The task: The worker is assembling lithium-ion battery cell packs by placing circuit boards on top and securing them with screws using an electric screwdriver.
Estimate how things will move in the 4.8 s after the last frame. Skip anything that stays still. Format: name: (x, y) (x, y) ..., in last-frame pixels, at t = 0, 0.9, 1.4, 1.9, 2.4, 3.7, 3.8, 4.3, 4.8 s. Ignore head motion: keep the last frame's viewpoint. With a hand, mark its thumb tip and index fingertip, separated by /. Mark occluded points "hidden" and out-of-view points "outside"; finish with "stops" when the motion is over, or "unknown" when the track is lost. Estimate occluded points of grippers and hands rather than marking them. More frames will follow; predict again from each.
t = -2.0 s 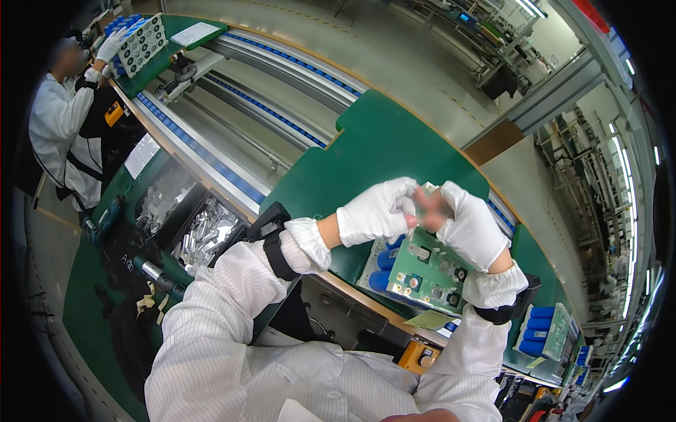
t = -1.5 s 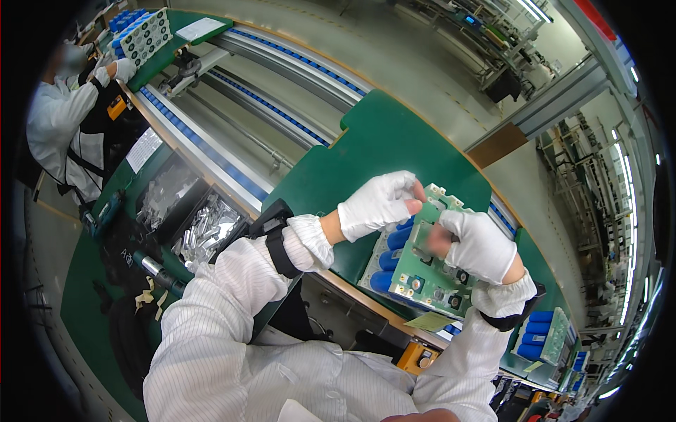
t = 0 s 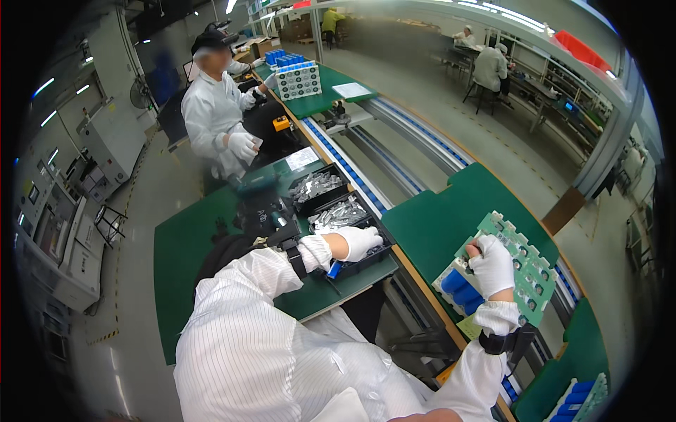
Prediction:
teal and black straight electric screwdriver: (289, 230) (289, 230) (289, 230) (289, 230) (289, 230) (289, 230) (289, 230) (293, 248) (405, 183)
left hand: (365, 250)/(381, 243) (359, 228)/(361, 229) (357, 228)/(366, 232) (367, 250)/(362, 247) (366, 241)/(367, 245) (307, 218)/(304, 230) (301, 228)/(292, 243) (288, 235)/(287, 245) (406, 185)/(403, 192)
right hand: (470, 249)/(473, 246) (468, 249)/(471, 247) (469, 249)/(473, 248) (468, 248)/(471, 248) (468, 249)/(471, 249) (469, 250)/(473, 249) (469, 250)/(473, 248) (473, 249)/(477, 248) (434, 218)/(427, 209)

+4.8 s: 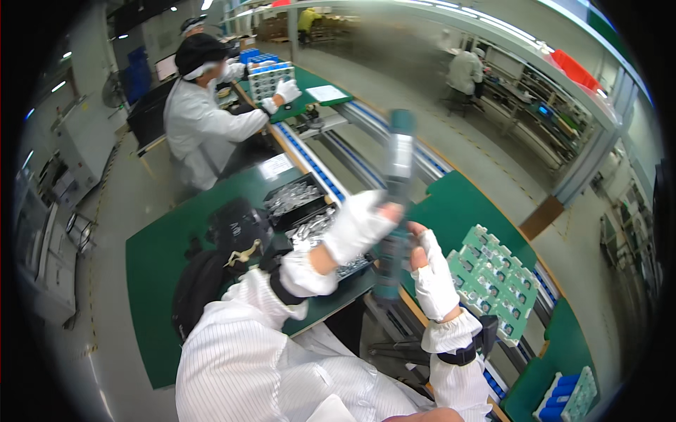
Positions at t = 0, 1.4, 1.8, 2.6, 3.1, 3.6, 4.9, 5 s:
teal and black straight electric screwdriver: (395, 206) (557, 196) (561, 193) (543, 182) (545, 180) (537, 172) (567, 198) (565, 196)
left hand: (393, 206)/(388, 210) (478, 223)/(480, 225) (480, 222)/(482, 228) (476, 231)/(479, 234) (475, 230)/(475, 236) (462, 215)/(467, 213) (482, 216)/(475, 230) (482, 217)/(475, 231)
right hand: (423, 240)/(413, 229) (567, 195)/(550, 188) (559, 193)/(549, 184) (530, 182)/(535, 182) (532, 184)/(537, 181) (522, 178)/(527, 176) (555, 199)/(551, 175) (553, 199)/(549, 175)

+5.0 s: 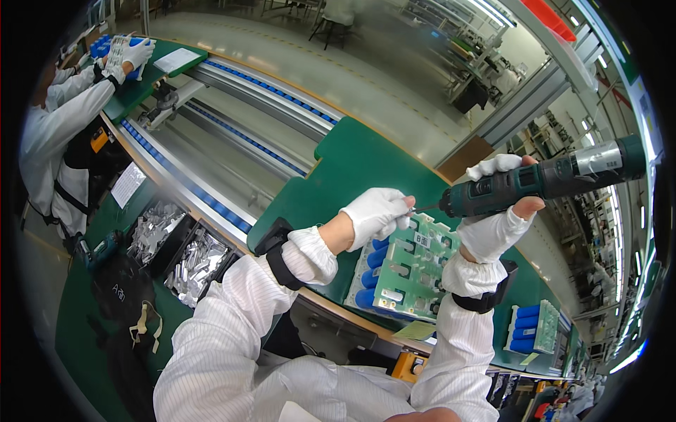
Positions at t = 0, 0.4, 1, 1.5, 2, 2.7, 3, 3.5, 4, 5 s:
teal and black straight electric screwdriver: (539, 179) (519, 166) (497, 155) (495, 151) (531, 177) (519, 172) (510, 162) (480, 157) (486, 174) (480, 146)
left hand: (413, 198)/(406, 215) (412, 218)/(405, 226) (404, 214)/(404, 217) (400, 197)/(404, 200) (403, 195)/(405, 199) (407, 215)/(399, 215) (409, 239)/(402, 239) (392, 265)/(395, 256) (388, 264)/(391, 256) (395, 220)/(395, 222)
right hand: (546, 209)/(523, 153) (528, 184)/(507, 150) (490, 183)/(473, 152) (515, 203)/(471, 154) (548, 190)/(528, 160) (541, 188)/(515, 157) (539, 186)/(503, 153) (502, 222)/(452, 169) (499, 242)/(457, 190) (539, 181)/(508, 144)

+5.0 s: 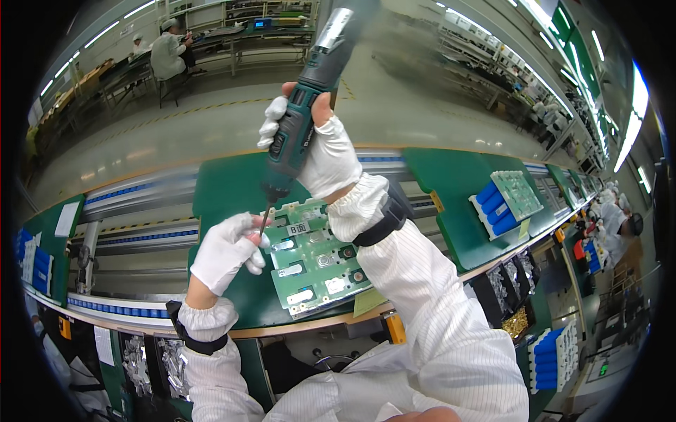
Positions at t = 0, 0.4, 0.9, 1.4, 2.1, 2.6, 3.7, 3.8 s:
teal and black straight electric screwdriver: (306, 100) (300, 78) (293, 78) (258, 138) (261, 153) (233, 174) (207, 409) (207, 409)
left hand: (259, 232)/(264, 232) (244, 217)/(245, 219) (231, 236)/(243, 242) (281, 282)/(283, 272) (269, 293)/(266, 280) (298, 331)/(223, 284) (143, 374)/(139, 375) (141, 370)/(139, 371)
right hand: (334, 95)/(287, 90) (322, 89)/(288, 84) (363, 111)/(301, 78) (268, 234)/(256, 192) (255, 277)/(242, 226) (279, 394)/(193, 267) (282, 277)/(267, 259) (282, 277)/(267, 259)

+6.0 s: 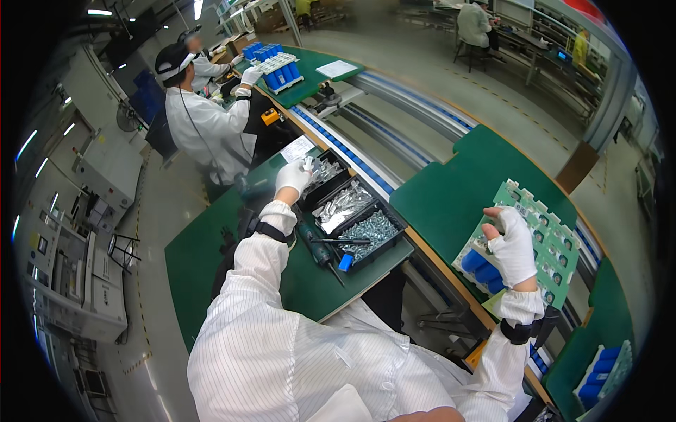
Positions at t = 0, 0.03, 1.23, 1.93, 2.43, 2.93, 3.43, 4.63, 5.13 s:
bunch of silver metal strips: (308, 165) (308, 165) (312, 167) (435, 303) (427, 316) (448, 304) (469, 279) (475, 261) (477, 273)
silver metal strip: hidden hidden hidden hidden hidden hidden hidden (521, 230) (542, 223)
left hand: (309, 172)/(305, 168) (309, 171)/(305, 167) (302, 154)/(305, 154) (437, 289)/(447, 295) (435, 290)/(444, 303) (455, 292)/(467, 297) (476, 284)/(484, 281) (477, 267)/(485, 261) (481, 277)/(491, 269)
right hand: (485, 229)/(488, 214) (485, 229)/(488, 214) (484, 227)/(487, 213) (442, 289)/(442, 274) (410, 330)/(444, 292) (435, 318)/(455, 294) (483, 298)/(492, 293) (519, 240)/(522, 233) (540, 224)/(544, 222)

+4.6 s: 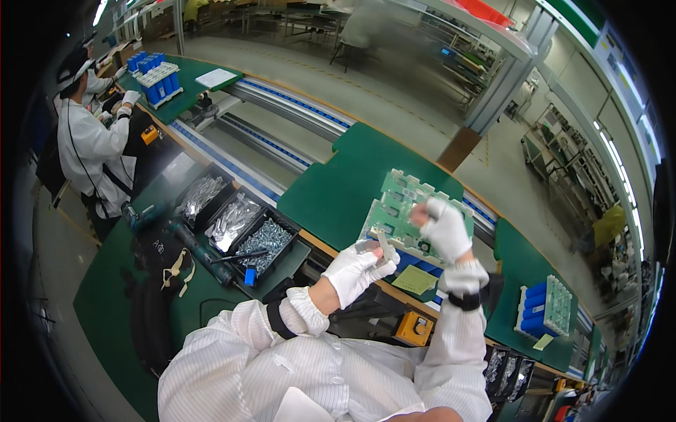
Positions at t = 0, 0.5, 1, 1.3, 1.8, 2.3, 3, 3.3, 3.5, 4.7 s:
bunch of silver metal strips: (376, 247) (381, 257) (380, 250) (377, 253) (380, 254) (378, 255) (376, 260) (380, 263) (375, 266) (382, 265)
silver metal strip: (414, 211) (432, 201) hidden hidden hidden hidden hidden hidden hidden hidden
silver metal strip: hidden hidden (385, 245) (390, 249) (426, 214) (424, 214) hidden hidden hidden hidden
silver metal strip: hidden hidden hidden hidden hidden hidden hidden (396, 256) (421, 233) hidden
left hand: (380, 251)/(386, 244) (386, 260)/(393, 250) (381, 252)/(388, 246) (384, 253)/(388, 248) (383, 265)/(391, 252) (382, 263)/(386, 256) (381, 263)/(383, 257) (382, 263)/(387, 260) (380, 267)/(390, 262) (382, 267)/(392, 259)
right hand: (414, 220)/(415, 213) (430, 203)/(434, 200) (416, 218)/(418, 213) (399, 252)/(400, 247) (426, 218)/(428, 214) (422, 226)/(428, 211) (417, 234)/(422, 226) (402, 259)/(407, 255) (425, 235)/(427, 231) (460, 203)/(461, 201)

